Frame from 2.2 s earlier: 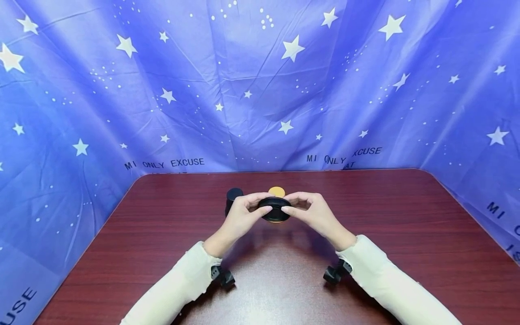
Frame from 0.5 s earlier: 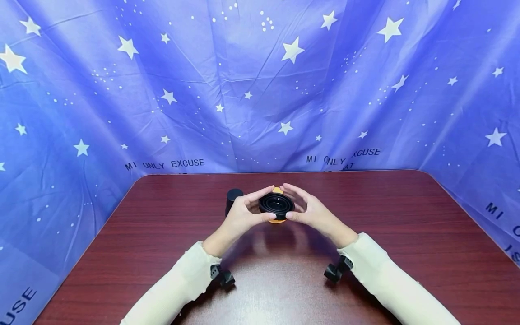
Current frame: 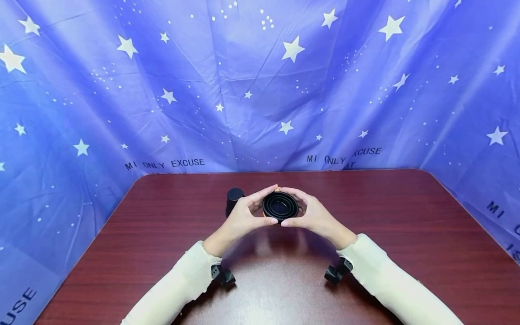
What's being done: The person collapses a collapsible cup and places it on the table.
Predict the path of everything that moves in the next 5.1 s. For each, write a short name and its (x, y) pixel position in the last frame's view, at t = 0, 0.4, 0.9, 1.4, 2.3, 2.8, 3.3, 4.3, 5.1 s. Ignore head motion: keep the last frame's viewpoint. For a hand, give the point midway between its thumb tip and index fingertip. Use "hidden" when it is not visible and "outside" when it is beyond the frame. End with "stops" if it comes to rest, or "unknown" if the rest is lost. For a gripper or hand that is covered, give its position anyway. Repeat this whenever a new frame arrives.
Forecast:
black collapsible cup: (280, 206) (297, 199) (315, 202) (323, 206) stops
left hand: (280, 204) (276, 199) (274, 198) (275, 199) (279, 192) (284, 194) (279, 195) (275, 201) (273, 194)
right hand: (283, 207) (301, 200) (320, 200) (326, 205) (327, 206) (328, 204) (320, 192) (289, 204) (297, 200)

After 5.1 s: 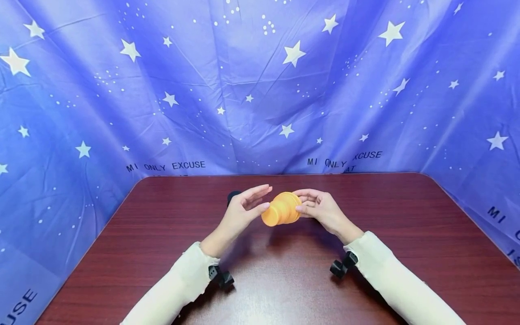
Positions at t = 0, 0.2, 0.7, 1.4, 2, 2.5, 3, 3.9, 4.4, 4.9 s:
orange collapsible cup: (282, 209) (280, 218) (278, 230) (278, 227) (278, 222) (282, 211) (280, 208) (278, 223) (279, 215) (278, 216)
left hand: (273, 197) (277, 201) (283, 214) (280, 213) (279, 209) (276, 200) (276, 201) (280, 207) stops
right hand: (297, 203) (295, 209) (292, 217) (288, 215) (287, 211) (293, 202) (293, 201) (282, 215) (288, 206) (288, 207)

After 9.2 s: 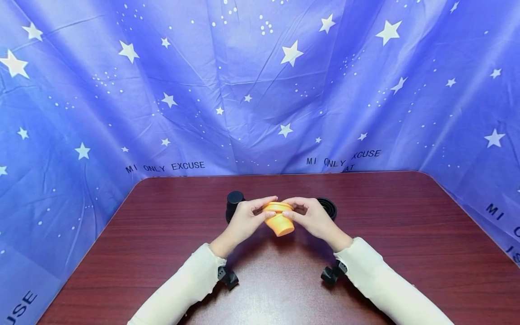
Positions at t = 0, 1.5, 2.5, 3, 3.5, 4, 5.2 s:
orange collapsible cup: (279, 218) (276, 210) (278, 210) (277, 212) (276, 209) stops
left hand: (280, 206) (275, 202) (279, 205) (279, 210) (277, 203) (273, 197) (278, 200)
right hand: (285, 211) (290, 205) (286, 205) (283, 207) (284, 203) (286, 198) (285, 207)

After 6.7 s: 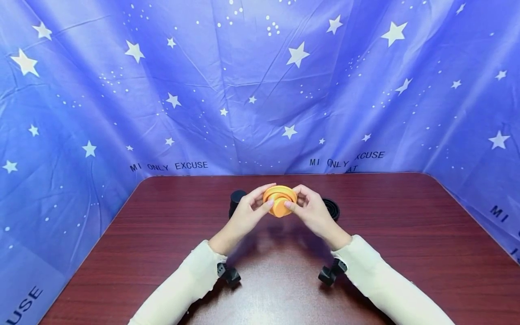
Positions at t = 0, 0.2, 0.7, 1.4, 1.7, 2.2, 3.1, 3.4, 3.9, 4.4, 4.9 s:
orange collapsible cup: (279, 201) (279, 202) (277, 205) (279, 214) (276, 205) (276, 205) (277, 215) (275, 207) (275, 210) (278, 210) (284, 206)
left hand: (279, 194) (278, 197) (279, 199) (282, 202) (279, 196) (278, 199) (283, 204) (279, 195) (279, 198) (281, 202) (281, 203)
right hand: (289, 202) (289, 203) (285, 204) (284, 213) (285, 204) (285, 205) (285, 213) (285, 208) (286, 209) (287, 210) (292, 209)

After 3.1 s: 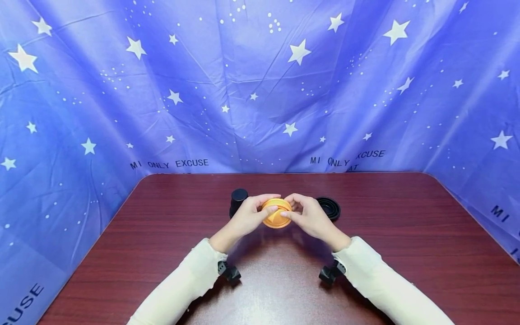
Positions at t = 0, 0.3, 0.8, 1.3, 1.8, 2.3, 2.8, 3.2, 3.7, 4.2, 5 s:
orange collapsible cup: (277, 213) (275, 205) (275, 208) (279, 208) (284, 204) (282, 203) (284, 202) (284, 203) (284, 199) (282, 206) (283, 208)
black collapsible cup: (238, 201) (238, 201) (238, 201) (238, 201) (238, 201) (238, 201) (238, 201) (238, 201) (238, 201) (238, 201) (246, 208)
left hand: (284, 202) (280, 193) (279, 196) (281, 200) (281, 201) (282, 200) (286, 201) (284, 201) (258, 193) (246, 191) (246, 196)
right hand: (285, 211) (285, 206) (286, 208) (287, 208) (292, 207) (292, 203) (291, 203) (288, 204) (287, 200) (286, 206) (289, 208)

